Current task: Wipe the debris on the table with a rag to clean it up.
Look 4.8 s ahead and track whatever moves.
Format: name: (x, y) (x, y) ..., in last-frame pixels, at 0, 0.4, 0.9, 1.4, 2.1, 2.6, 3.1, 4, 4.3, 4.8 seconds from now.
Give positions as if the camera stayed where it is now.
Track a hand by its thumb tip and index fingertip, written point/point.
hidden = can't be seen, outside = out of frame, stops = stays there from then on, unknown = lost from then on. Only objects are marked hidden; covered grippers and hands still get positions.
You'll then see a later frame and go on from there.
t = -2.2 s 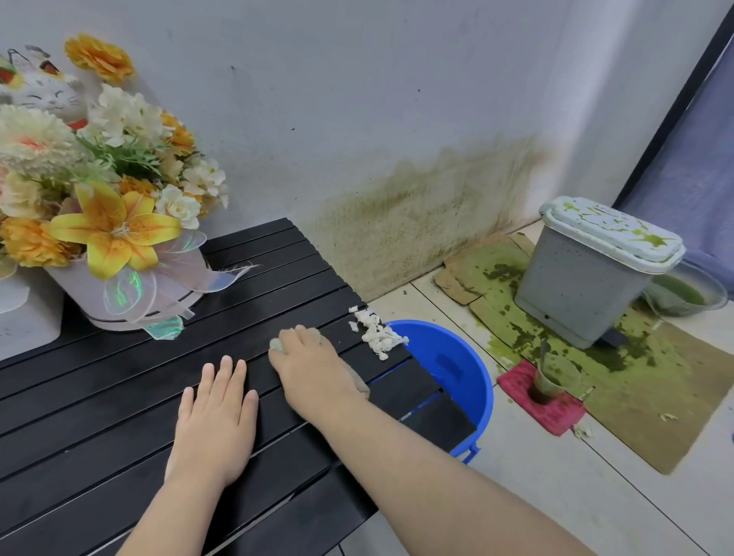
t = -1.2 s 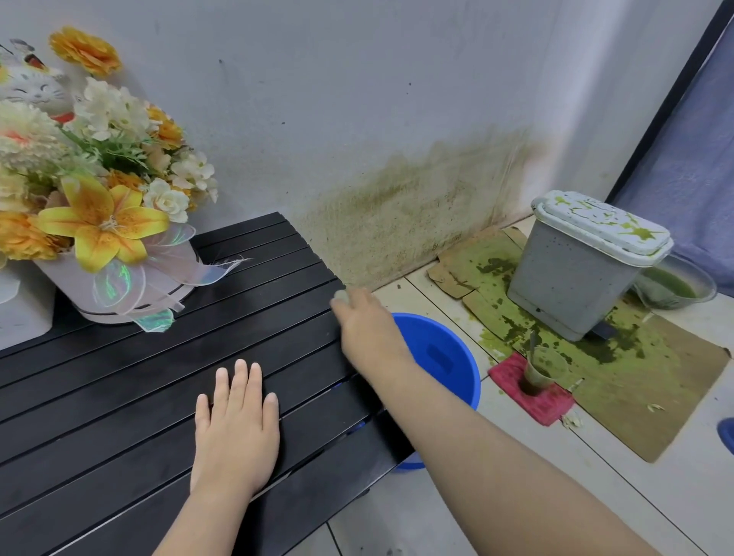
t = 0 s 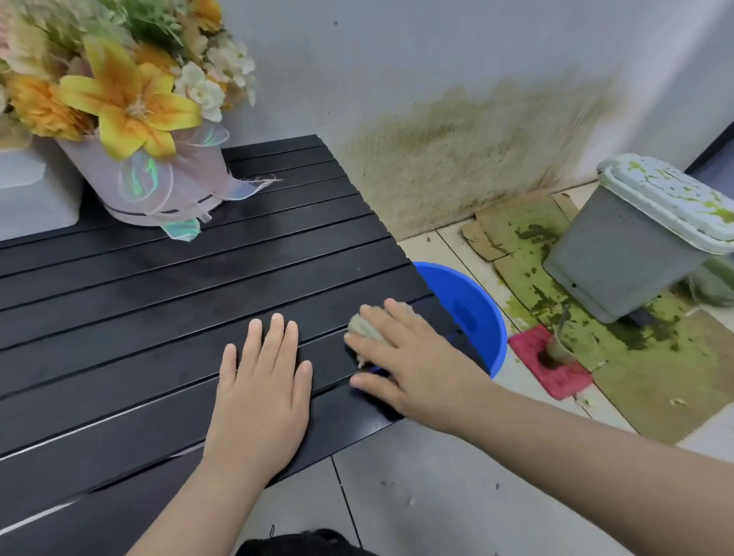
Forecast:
pale green rag: (369, 332) (410, 281) (421, 296) (210, 379) (145, 441) (7, 444) (91, 366) (137, 286) (60, 316) (106, 264)
left hand: (305, 367)/(293, 330) (304, 366)/(292, 315) (258, 361)/(254, 314) (67, 450)/(86, 380) outside outside outside outside outside outside
right hand: (355, 369)/(353, 333) (411, 303)/(394, 281) (400, 264)/(395, 239) (161, 402)/(186, 364) (118, 407)/(62, 399) outside/(3, 406) (88, 379)/(74, 339) (137, 293)/(147, 285) (71, 327)/(71, 314) (103, 281)/(115, 276)

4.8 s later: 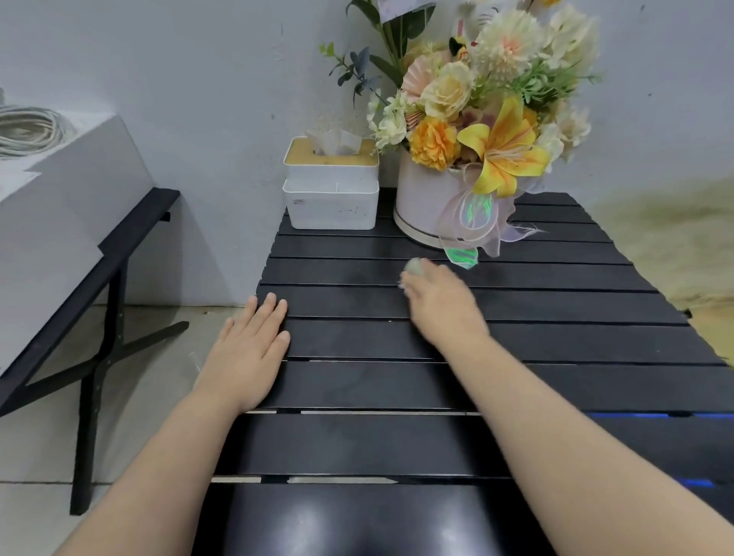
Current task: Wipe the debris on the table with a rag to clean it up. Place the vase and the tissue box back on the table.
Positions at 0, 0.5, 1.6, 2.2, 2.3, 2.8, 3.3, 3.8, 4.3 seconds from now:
pale green rag: (412, 271) (535, 290) (671, 288) (594, 340) (649, 348) (665, 394) (718, 412) (721, 396) outside
left hand: (282, 329)/(283, 295) (405, 309)/(397, 277) (515, 314)/(502, 282) (511, 316)/(500, 285) (509, 316)/(495, 287) (551, 419)/(532, 365) (550, 418)/(532, 364) (553, 415)/(533, 362) (467, 246)/(445, 217)
right hand: (410, 285)/(409, 282) (535, 299)/(527, 285) (656, 294)/(653, 285) (576, 368)/(566, 343) (632, 373)/(617, 347) (644, 424)/(620, 389) (692, 450)/(678, 409) (700, 419)/(678, 376) (566, 253)/(555, 233)

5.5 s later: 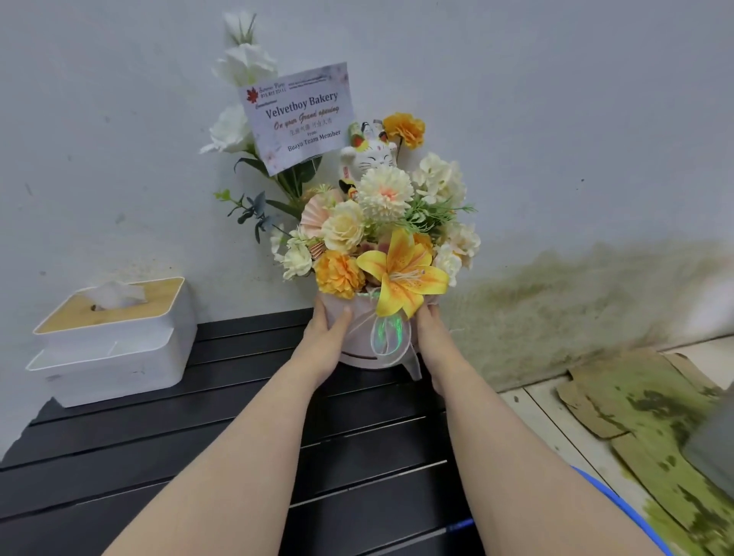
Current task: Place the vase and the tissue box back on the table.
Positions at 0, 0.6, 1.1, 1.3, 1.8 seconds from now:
white tissue box with wooden lid: (115, 342) (115, 342) (124, 341) (133, 359) (379, 443)
left hand: (354, 298)/(322, 286) (23, 395)/(33, 381) (30, 324)/(35, 319) (16, 344)/(30, 328) (287, 464)/(288, 406)
right hand: (415, 287)/(417, 284) (153, 380)/(169, 363) (111, 310)/(160, 297) (142, 321)/(156, 313) (463, 421)/(446, 393)

